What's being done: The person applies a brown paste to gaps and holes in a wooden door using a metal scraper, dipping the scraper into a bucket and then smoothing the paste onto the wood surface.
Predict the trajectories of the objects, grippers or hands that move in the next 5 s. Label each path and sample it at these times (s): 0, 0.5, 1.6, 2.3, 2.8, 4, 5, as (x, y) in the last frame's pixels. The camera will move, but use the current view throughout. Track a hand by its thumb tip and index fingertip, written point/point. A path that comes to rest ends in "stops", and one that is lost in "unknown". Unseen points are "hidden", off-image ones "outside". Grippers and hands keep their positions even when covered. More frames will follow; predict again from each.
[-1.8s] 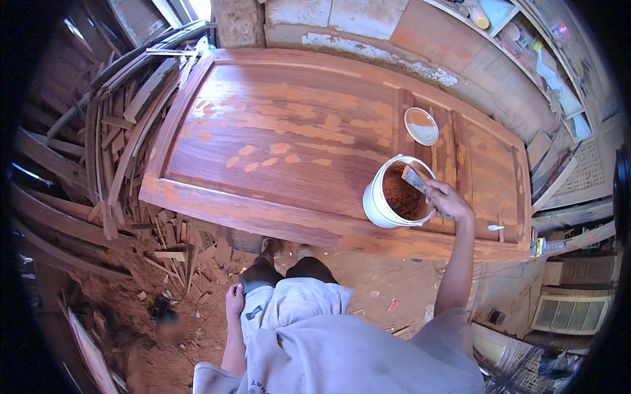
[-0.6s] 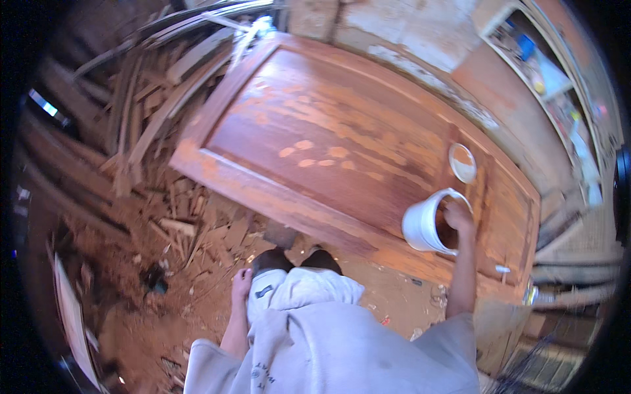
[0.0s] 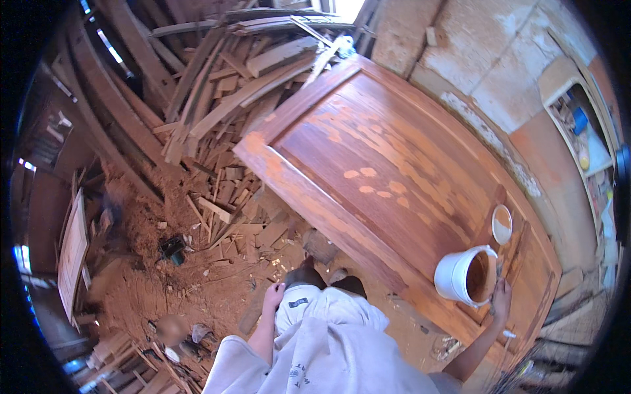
metal scraper with grey handle: (498, 277) (485, 289) (311, 148) (307, 150) (306, 148) (311, 151) (291, 189)
left hand: (283, 283)/(280, 285) (275, 244)/(271, 244) (245, 147)/(236, 161) stops
right hand: (501, 279)/(495, 280) (493, 287)/(490, 274) (301, 155)/(311, 148) (298, 158)/(307, 150) (301, 145)/(309, 142) (305, 153)/(312, 150) (294, 178)/(293, 181)

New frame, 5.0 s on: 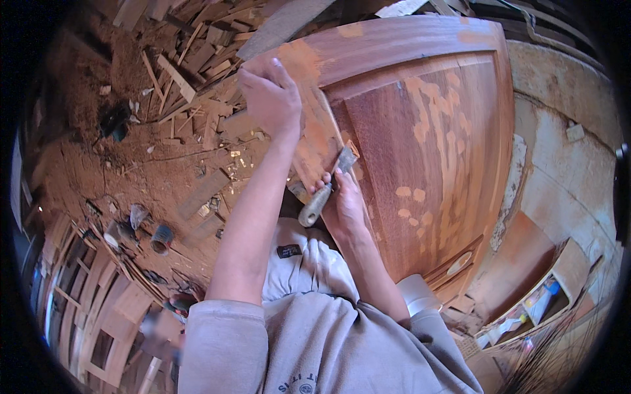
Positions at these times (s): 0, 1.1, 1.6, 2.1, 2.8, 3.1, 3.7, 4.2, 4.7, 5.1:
metal scraper with grey handle: (327, 187) (333, 197) (332, 190) (382, 194) (394, 167) (377, 147) (349, 120) (359, 123) (366, 124) (357, 122)
right hand: (339, 168)/(334, 171) (349, 183)/(341, 185) (349, 177)/(341, 180) (382, 184)/(375, 173) (401, 149)/(383, 152) (376, 151)/(379, 131) (340, 121)/(345, 100) (354, 124)/(355, 107) (373, 119)/(373, 110) (347, 122)/(357, 105)

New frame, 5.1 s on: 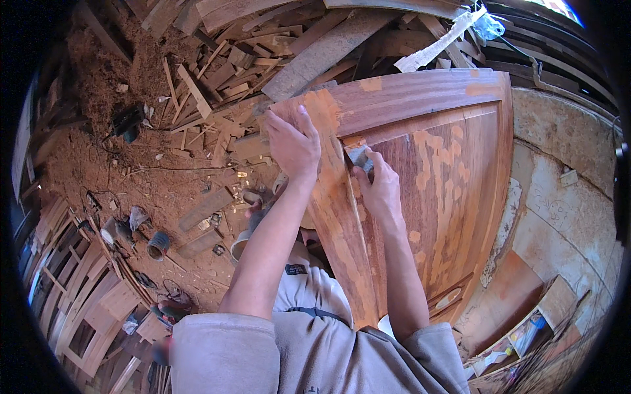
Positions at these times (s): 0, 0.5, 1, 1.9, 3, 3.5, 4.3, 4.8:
metal scraper with grey handle: (367, 168) (373, 173) (362, 164) (374, 175) (361, 171) (431, 161) (442, 132) (455, 133)
right hand: (358, 168)/(368, 152) (365, 165)/(375, 154) (358, 170)/(362, 146) (376, 162)/(374, 153) (360, 154)/(365, 151) (429, 160)/(434, 146) (436, 145)/(443, 118) (454, 138)/(453, 118)

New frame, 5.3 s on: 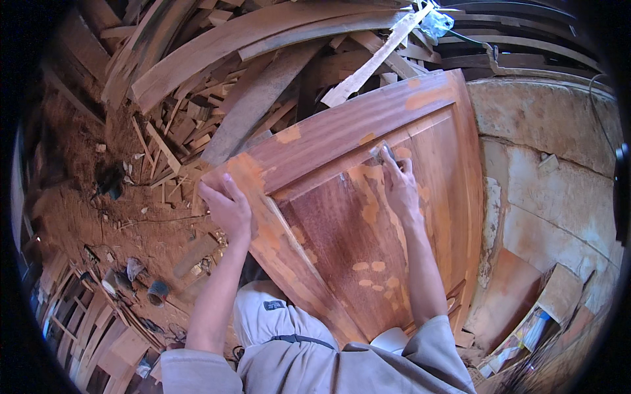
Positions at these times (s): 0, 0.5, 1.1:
metal scraper with grey handle: (387, 164) (405, 152) (365, 272)
right hand: (386, 169)/(383, 148) (387, 153)/(379, 136) (382, 256)/(369, 247)

